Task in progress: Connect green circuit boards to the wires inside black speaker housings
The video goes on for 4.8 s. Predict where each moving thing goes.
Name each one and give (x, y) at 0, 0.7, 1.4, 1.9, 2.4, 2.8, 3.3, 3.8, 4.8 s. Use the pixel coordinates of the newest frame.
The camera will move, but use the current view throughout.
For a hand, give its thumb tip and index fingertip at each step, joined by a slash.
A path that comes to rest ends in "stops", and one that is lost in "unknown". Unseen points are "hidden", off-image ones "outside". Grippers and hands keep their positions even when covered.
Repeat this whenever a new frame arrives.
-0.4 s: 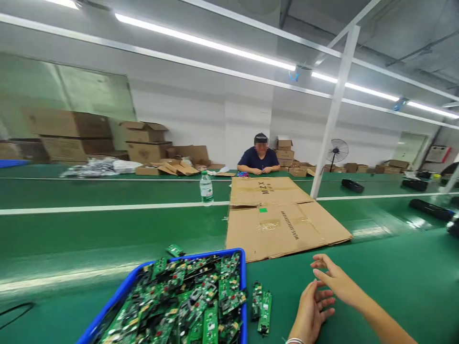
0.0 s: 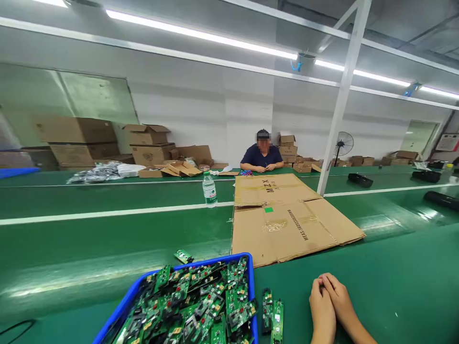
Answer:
left hand: (326, 284)/(330, 283) (326, 282)/(325, 280) (323, 280)/(318, 279) (318, 279)/(307, 277) (318, 278)/(312, 279) (317, 279)/(309, 277) (316, 280)/(308, 277) (322, 283)/(317, 283) (320, 280)/(315, 282)
right hand: (324, 279)/(318, 282) (323, 276)/(319, 281) (321, 278)/(318, 284) (317, 285)/(316, 292) (317, 285)/(317, 292) (318, 282)/(315, 287) (320, 283)/(315, 286) (318, 286)/(315, 292) (319, 288)/(316, 291)

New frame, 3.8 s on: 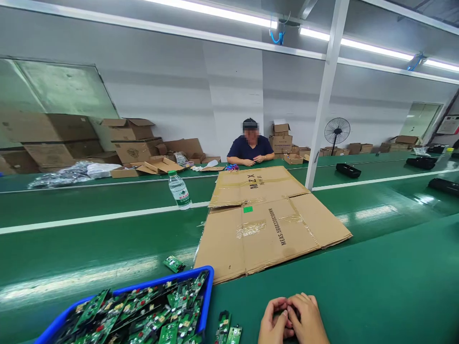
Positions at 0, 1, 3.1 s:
green circuit board: (173, 264) (173, 264) (206, 234)
left hand: (290, 307)/(286, 303) (287, 304)/(283, 303) (214, 233)/(213, 214)
right hand: (289, 305)/(285, 312) (289, 309)/(284, 313) (284, 288)/(281, 295)

